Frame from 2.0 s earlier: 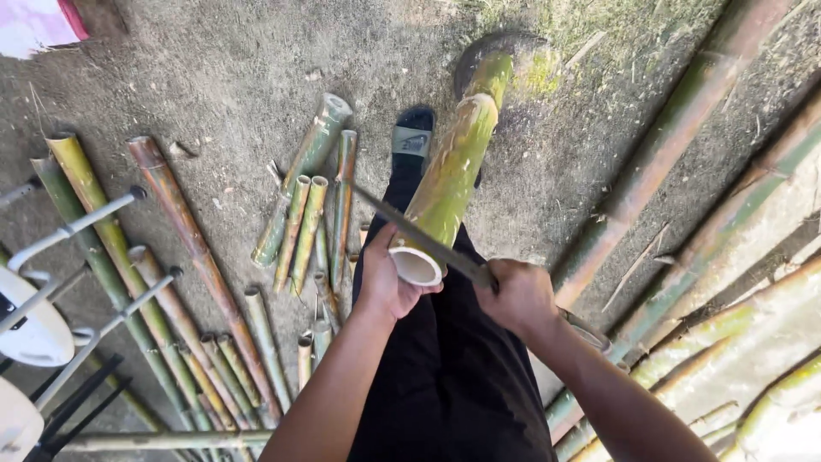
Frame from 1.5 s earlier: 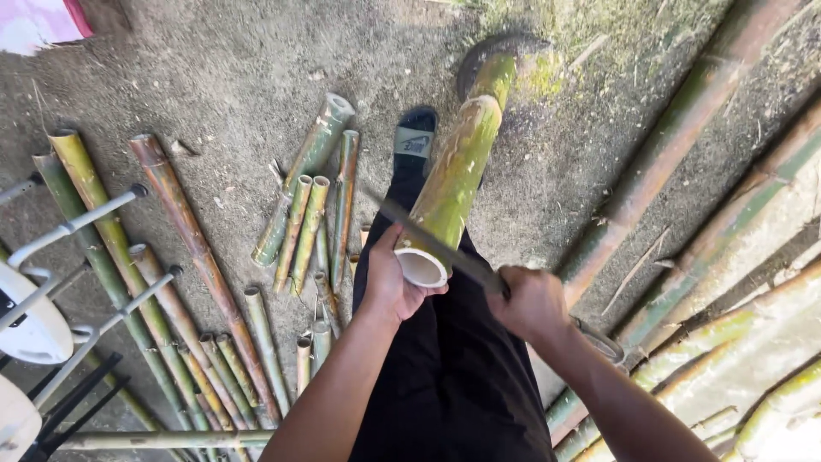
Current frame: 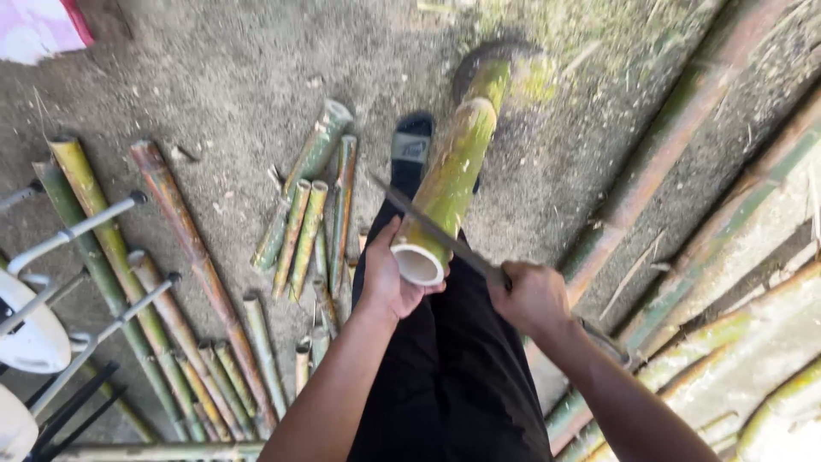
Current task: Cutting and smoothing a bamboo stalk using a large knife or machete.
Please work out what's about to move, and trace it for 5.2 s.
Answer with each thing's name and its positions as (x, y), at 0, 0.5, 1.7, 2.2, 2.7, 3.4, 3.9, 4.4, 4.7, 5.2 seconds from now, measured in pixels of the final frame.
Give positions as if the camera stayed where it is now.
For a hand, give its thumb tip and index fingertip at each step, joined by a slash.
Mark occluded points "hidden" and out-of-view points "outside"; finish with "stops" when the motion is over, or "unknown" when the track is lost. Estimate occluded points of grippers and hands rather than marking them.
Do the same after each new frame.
long machete: (491, 272) (483, 277) (484, 267) (504, 235) (480, 269) (489, 274) (496, 271) (486, 282) (478, 296) (485, 284)
left hand: (396, 218)/(440, 226) (399, 215)/(437, 222) (395, 229)/(438, 233) (394, 224)/(438, 235) (393, 230)/(427, 237) (398, 226)/(434, 237) (401, 238)/(442, 244) (398, 237)/(439, 243) (402, 235)/(444, 237) (403, 228)/(445, 232)
right hand: (493, 274)/(503, 282) (490, 283)/(500, 292) (484, 262)/(495, 267) (499, 242)/(506, 249) (485, 267)/(493, 270) (496, 270)/(502, 273) (497, 277)/(504, 281) (486, 280)/(494, 284) (484, 297)/(490, 296) (487, 283)/(496, 289)

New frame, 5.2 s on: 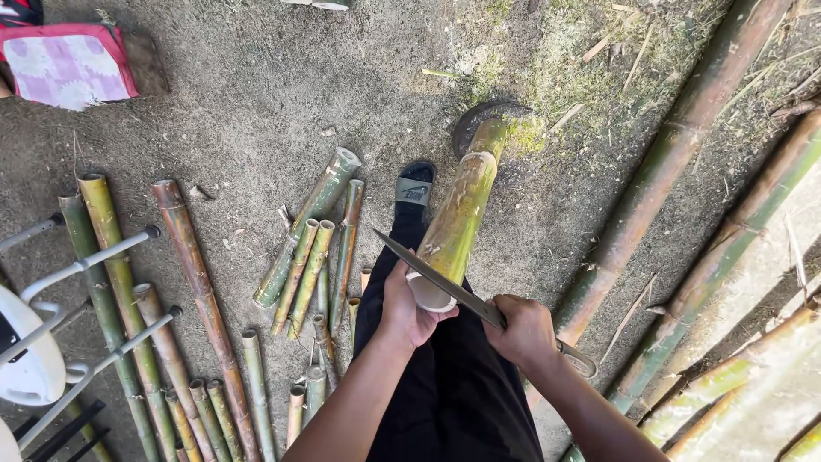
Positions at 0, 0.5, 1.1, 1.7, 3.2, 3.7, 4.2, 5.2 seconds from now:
long machete: (484, 309) (477, 306) (477, 305) (471, 311) (483, 282) (495, 263) (475, 284) (468, 283)
left hand: (408, 251)/(447, 258) (407, 252)/(448, 263) (410, 251)/(446, 264) (402, 248)/(442, 253) (407, 243)/(441, 258) (404, 229)/(433, 246) (393, 233)/(423, 251) (383, 230)/(412, 246)
right hand: (486, 309)/(494, 315) (480, 307)/(487, 310) (478, 305)/(486, 310) (475, 308)/(483, 314) (485, 283)/(490, 285) (488, 275)/(492, 285) (472, 290)/(477, 295) (465, 285)/(469, 289)

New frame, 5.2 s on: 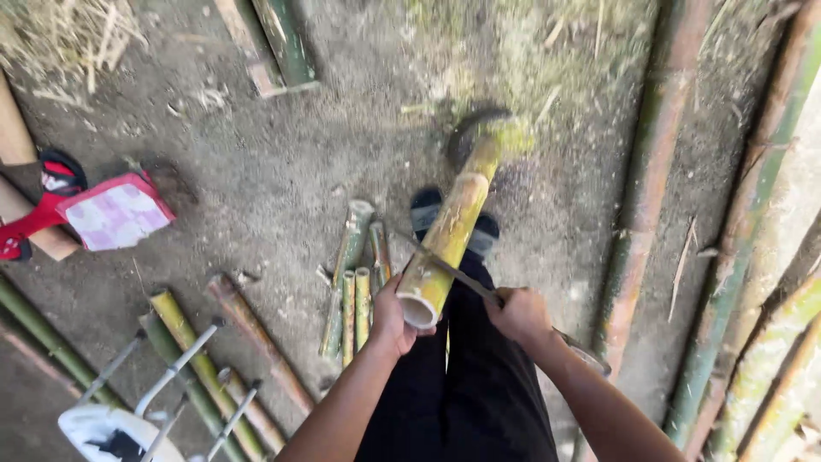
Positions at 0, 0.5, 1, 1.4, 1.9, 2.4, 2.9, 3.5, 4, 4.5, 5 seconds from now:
long machete: (490, 296) (489, 292) (494, 286) (499, 272) (478, 311) (497, 276) (475, 315) (496, 287) (475, 304) (493, 295) (472, 317)
left hand: (398, 276)/(428, 280) (393, 279)/(428, 282) (395, 281)/(429, 286) (392, 279)/(426, 283) (391, 282)/(426, 288) (396, 279)/(420, 281) (397, 275)/(419, 280) (395, 275)/(418, 275) (395, 274)/(420, 276) (404, 276)/(419, 282) (395, 278)/(411, 277)
right hand: (488, 300)/(494, 301) (483, 294)/(493, 299) (493, 294)/(502, 299) (495, 286)/(502, 293) (477, 311)/(483, 311) (494, 288)/(499, 294) (477, 313)/(486, 314) (492, 299)/(497, 304) (475, 303)/(484, 307) (488, 306)/(493, 309) (472, 318)/(480, 319)

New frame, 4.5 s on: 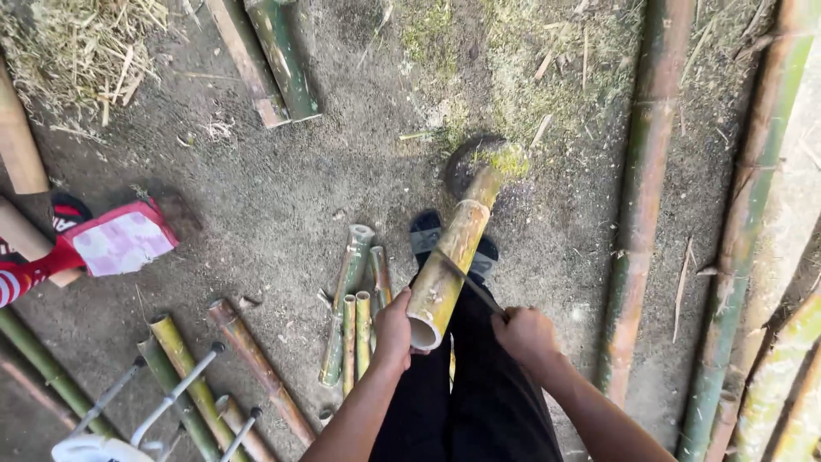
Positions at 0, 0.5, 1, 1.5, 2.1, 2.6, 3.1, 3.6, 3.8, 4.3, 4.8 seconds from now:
long machete: (495, 308) (475, 330) (499, 290) (475, 322) (496, 288) (478, 306) (504, 270) (491, 291) (511, 275) (509, 286) (505, 309)
left hand: (407, 289)/(422, 296) (398, 292)/(414, 290) (398, 289)/(417, 298) (398, 288)/(412, 296) (394, 293)/(411, 303) (391, 296)/(403, 291) (392, 302)/(407, 302) (395, 307)/(415, 306) (405, 316)/(427, 316) (426, 325)/(442, 317) (419, 321)/(440, 320)
right hand: (490, 319)/(496, 322) (475, 331)/(483, 332) (496, 304)/(499, 308) (480, 321)/(482, 320) (492, 301)/(504, 309) (481, 309)/(488, 311) (500, 279)/(508, 287) (489, 294)/(499, 297) (508, 277)/(521, 287) (507, 290)/(518, 301) (507, 313)/(509, 309)

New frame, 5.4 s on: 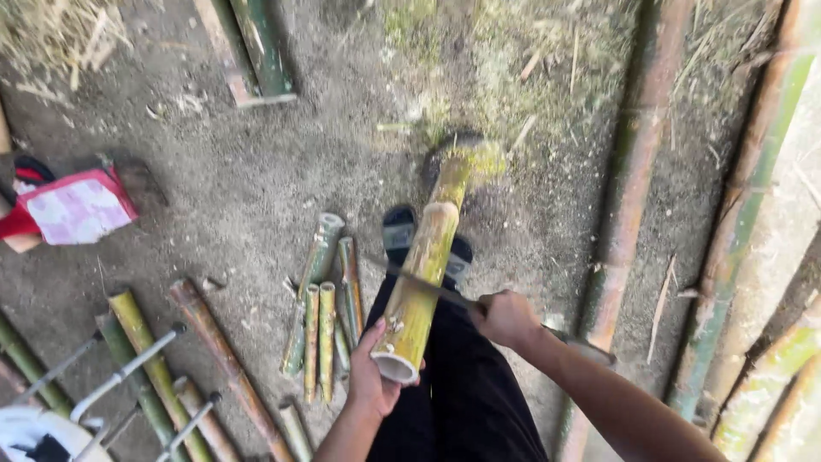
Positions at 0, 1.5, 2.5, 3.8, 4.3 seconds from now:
long machete: (477, 307) (490, 296) (487, 278) (470, 303) (491, 282)
left hand: (379, 322)/(405, 319) (366, 310)/(397, 318) (370, 312)/(388, 318) (379, 321)/(399, 321) (371, 318)/(393, 318)
right hand: (473, 311)/(481, 312) (483, 298)/(493, 306) (483, 282)/(497, 286) (466, 305)/(476, 307) (485, 287)/(484, 284)

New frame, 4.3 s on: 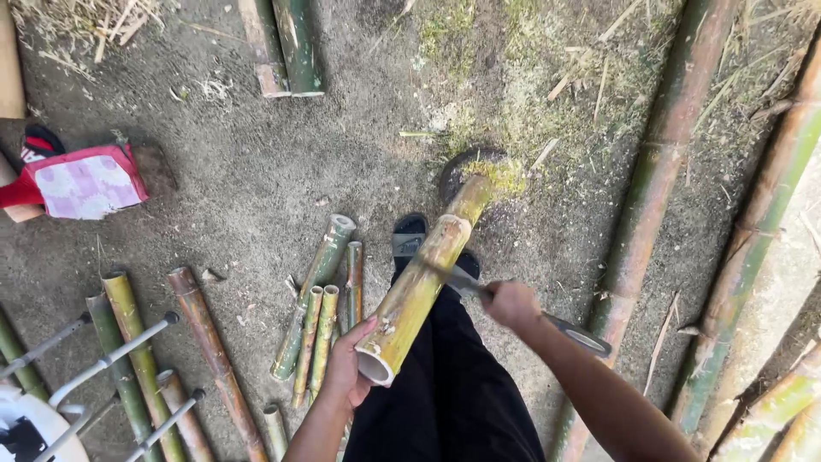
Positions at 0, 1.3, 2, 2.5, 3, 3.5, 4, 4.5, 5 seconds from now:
thick yellow-green bamboo stalk: (422, 278) (412, 267) (397, 258) (398, 261) (403, 266) (401, 268) (408, 274) (406, 273) (417, 275)
long machete: (488, 294) (478, 284) (467, 286) (464, 271) (469, 266) (466, 266) (476, 267) (463, 271) (478, 263)
left hand: (370, 318)/(390, 321) (352, 303)/(377, 314) (331, 281)/(357, 296) (332, 282)/(355, 293) (343, 291)/(361, 308) (343, 292)/(361, 303) (354, 300)/(372, 306) (356, 302)/(371, 304) (372, 311)/(377, 299)
right hand: (481, 298)/(480, 296) (481, 287)/(493, 307) (468, 291)/(474, 292) (462, 276)/(473, 284) (461, 276)/(472, 280) (465, 268)/(473, 275) (469, 273)/(474, 275) (461, 274)/(471, 276) (477, 261)/(491, 270)

